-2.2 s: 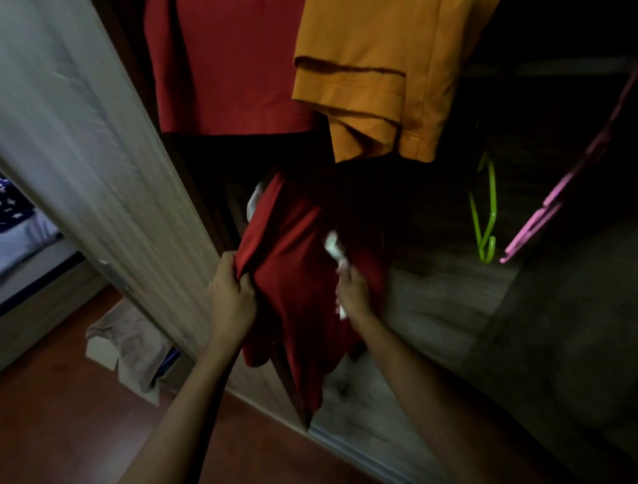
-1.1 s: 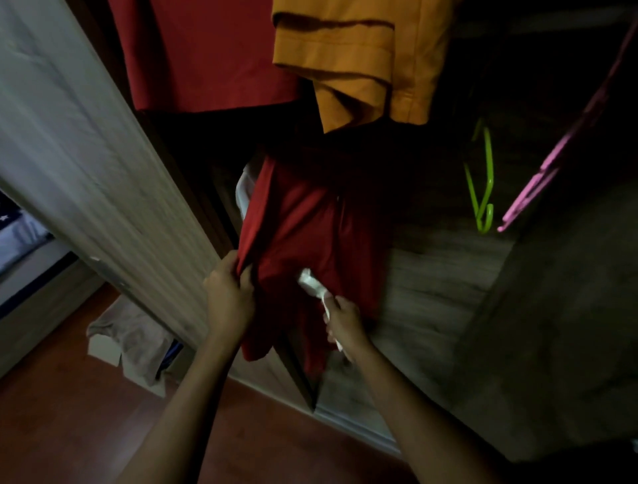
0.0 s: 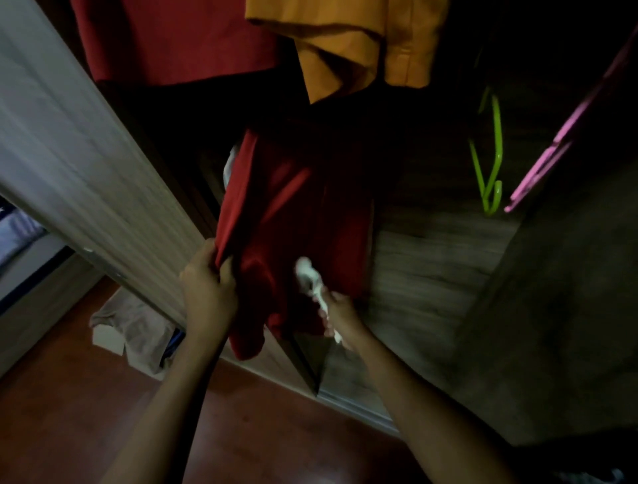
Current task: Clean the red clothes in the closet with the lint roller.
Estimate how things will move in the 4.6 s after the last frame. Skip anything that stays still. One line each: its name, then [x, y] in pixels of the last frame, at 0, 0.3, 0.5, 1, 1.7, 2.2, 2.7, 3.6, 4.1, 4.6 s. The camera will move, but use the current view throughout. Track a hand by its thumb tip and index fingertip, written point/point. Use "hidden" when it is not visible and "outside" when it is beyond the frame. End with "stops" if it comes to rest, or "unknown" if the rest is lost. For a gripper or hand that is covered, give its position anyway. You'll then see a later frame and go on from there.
white lint roller: [311, 279] [374, 218] [348, 258] [312, 222] [294, 235] [298, 282] [384, 149] [384, 149] [305, 252] [298, 268]
red shorts: [289, 234] [292, 241] [298, 247] [298, 248] [300, 260] [307, 250] [307, 242] [311, 241] [303, 231] [307, 235]
left hand: [226, 253]/[238, 249] [228, 257]/[237, 253] [231, 258]/[240, 257] [235, 252]/[242, 255] [239, 253]/[248, 255] [240, 254]/[249, 257] [241, 256]/[249, 260] [246, 257]/[254, 260] [245, 257]/[253, 258] [248, 252]/[259, 249]
right hand: [323, 287]/[314, 301] [381, 228]/[366, 238] [355, 263]/[347, 278] [333, 239]/[323, 252] [316, 248]/[307, 257] [314, 286]/[311, 300] [379, 189]/[372, 186] [378, 194]/[376, 199] [326, 265]/[319, 280] [310, 280]/[302, 276]

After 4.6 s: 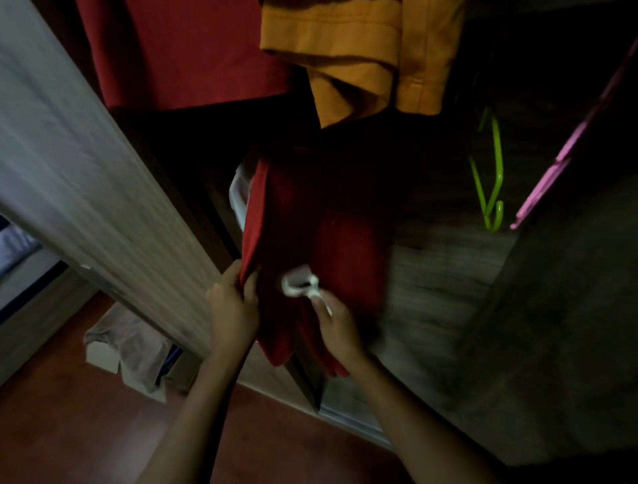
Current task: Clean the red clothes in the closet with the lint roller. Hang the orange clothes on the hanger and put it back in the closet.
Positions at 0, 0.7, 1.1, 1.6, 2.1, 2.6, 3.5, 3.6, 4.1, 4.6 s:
white lint roller: [301, 284] [307, 221] [317, 267] [340, 292] [520, 438] hidden hidden hidden hidden hidden
red shorts: [311, 251] [311, 260] [320, 243] [342, 243] [363, 241] [367, 221] stops
left hand: [252, 270]/[263, 267] [265, 274]/[273, 283] [274, 277]/[284, 276] [312, 283]/[322, 294] [459, 374]/[454, 374] outside outside outside unknown
right hand: [314, 296]/[305, 292] [332, 241]/[320, 248] [331, 272]/[327, 286] [361, 299]/[352, 310] [515, 448]/[504, 443] outside unknown

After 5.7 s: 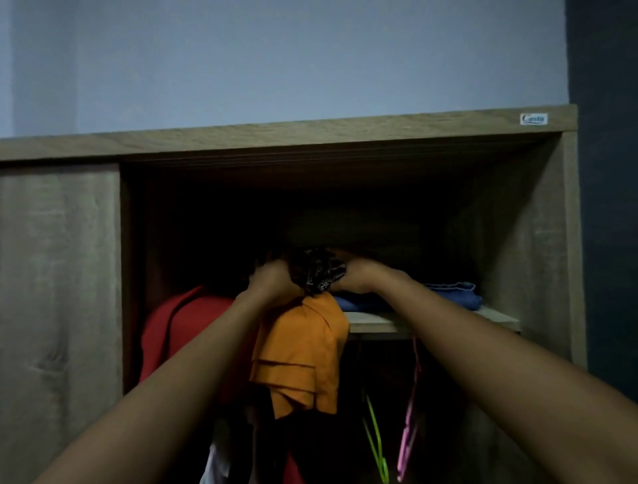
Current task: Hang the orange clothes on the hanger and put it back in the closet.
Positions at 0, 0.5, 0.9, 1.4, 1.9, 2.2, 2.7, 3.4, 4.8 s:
orange T-shirt: [302, 349] [302, 349] [302, 349] [308, 348] [321, 379] [325, 391] [336, 360] [388, 443] outside
black patterned garment: [317, 269] [329, 256] [401, 254] [424, 265] stops
left hand: [303, 288]/[285, 260] [310, 248]/[306, 239] [374, 257]/[375, 249] [326, 290]/[311, 290] [340, 295]/[346, 293] [339, 312]/[342, 313] [305, 272]/[293, 242] [329, 259]/[318, 286] [322, 481]/outside
right hand: [321, 288]/[325, 258] [355, 246]/[352, 233] [425, 234]/[420, 225] [366, 244]/[364, 226] [315, 247]/[319, 257] [320, 278]/[320, 277] [345, 259]/[338, 258] [362, 295]/[350, 324] [359, 421]/[364, 442]

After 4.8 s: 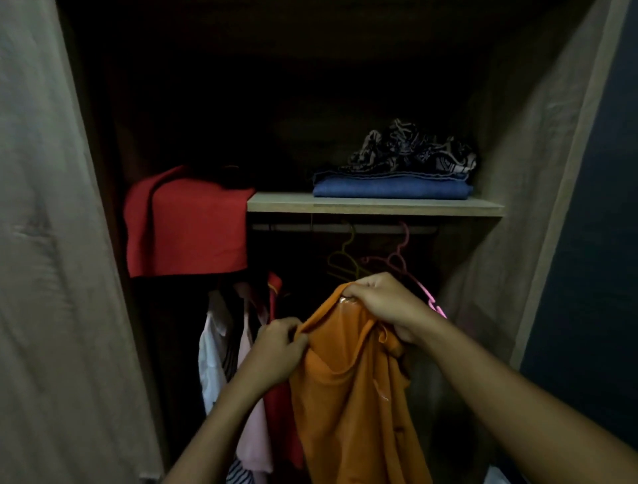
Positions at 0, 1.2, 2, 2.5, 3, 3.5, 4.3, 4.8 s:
orange T-shirt: [354, 399] [282, 380] [325, 423] outside outside outside outside outside
green plastic hanger: [347, 261] [350, 281] [390, 336] [608, 256] outside outside [598, 239] [582, 212]
left hand: [306, 334]/[307, 346] [298, 283]/[285, 306] [343, 296]/[326, 322] [441, 317]/[424, 350] [558, 227]/[581, 289] [467, 234]/[436, 281] [525, 162]/[506, 216] [407, 226]/[417, 279]
right hand: [341, 290]/[344, 307] [358, 265]/[355, 267] [416, 328]/[425, 354] outside outside outside outside outside

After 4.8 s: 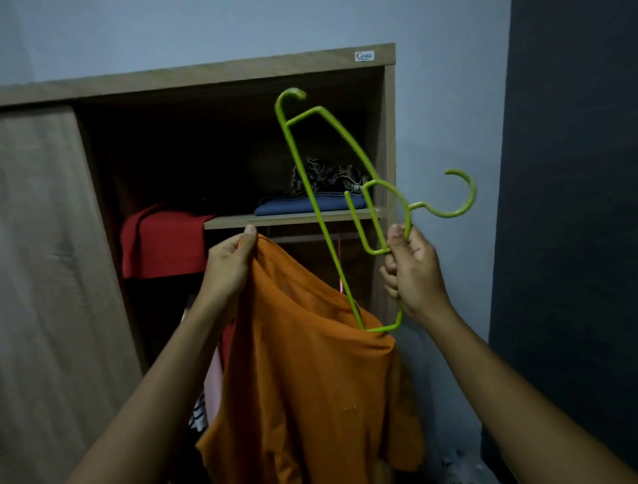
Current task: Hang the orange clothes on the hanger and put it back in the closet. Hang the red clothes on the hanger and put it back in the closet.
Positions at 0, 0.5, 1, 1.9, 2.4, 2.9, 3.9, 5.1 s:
orange T-shirt: [309, 384] [291, 378] [288, 380] [328, 399] [301, 385] [304, 360] [249, 323] [176, 263]
red polo shirt: [163, 242] [163, 242] [163, 242] [163, 242] [163, 242] [163, 242] [163, 242] [187, 251]
green plastic hanger: [357, 210] [353, 207] [316, 261] [328, 287] [296, 287] [293, 286] [280, 252] [281, 257]
left hand: [256, 225]/[265, 253] [303, 193]/[307, 221] [207, 215]/[225, 230] [268, 296]/[266, 301] [238, 290]/[235, 302] [245, 285]/[248, 293] [225, 240]/[214, 219] [176, 212]/[172, 208]
right hand: [394, 226]/[388, 242] [369, 248]/[358, 261] [339, 265]/[342, 278] [336, 283]/[341, 290] [367, 280]/[359, 288] [343, 290]/[348, 305] [273, 272]/[271, 276] [193, 196]/[202, 201]

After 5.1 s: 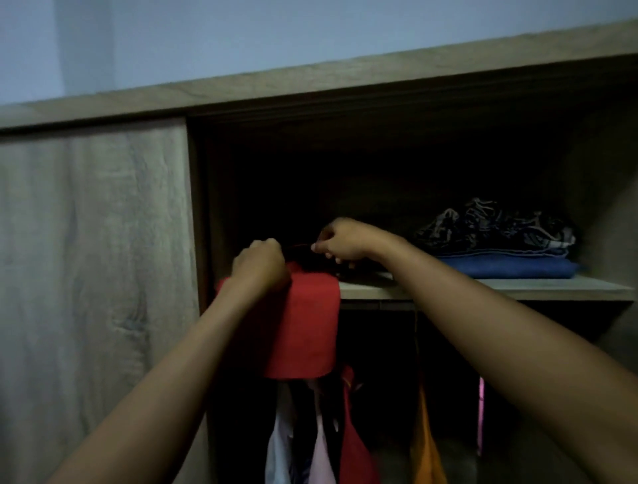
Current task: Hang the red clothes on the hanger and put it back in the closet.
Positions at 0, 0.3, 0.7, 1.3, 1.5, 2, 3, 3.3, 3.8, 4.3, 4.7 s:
red polo shirt: [294, 324] [337, 359] [349, 344] [386, 321] [438, 322] [637, 386] outside outside outside outside outside
left hand: [286, 268]/[277, 260] [322, 282]/[320, 283] [291, 259]/[288, 255] [331, 284]/[298, 226] [361, 296]/[328, 238] [387, 355]/[379, 277] outside [480, 415]/[489, 379] [526, 445]/[540, 420] [402, 443]/[413, 421] [398, 375]/[411, 395]
right hand: [311, 247]/[319, 253] [301, 233]/[312, 234] [320, 262]/[317, 257] [416, 229]/[400, 227] [458, 219]/[440, 219] outside/[583, 235] outside [615, 346]/[572, 337] outside/[504, 408] [534, 393]/[533, 415] [499, 399]/[489, 401]

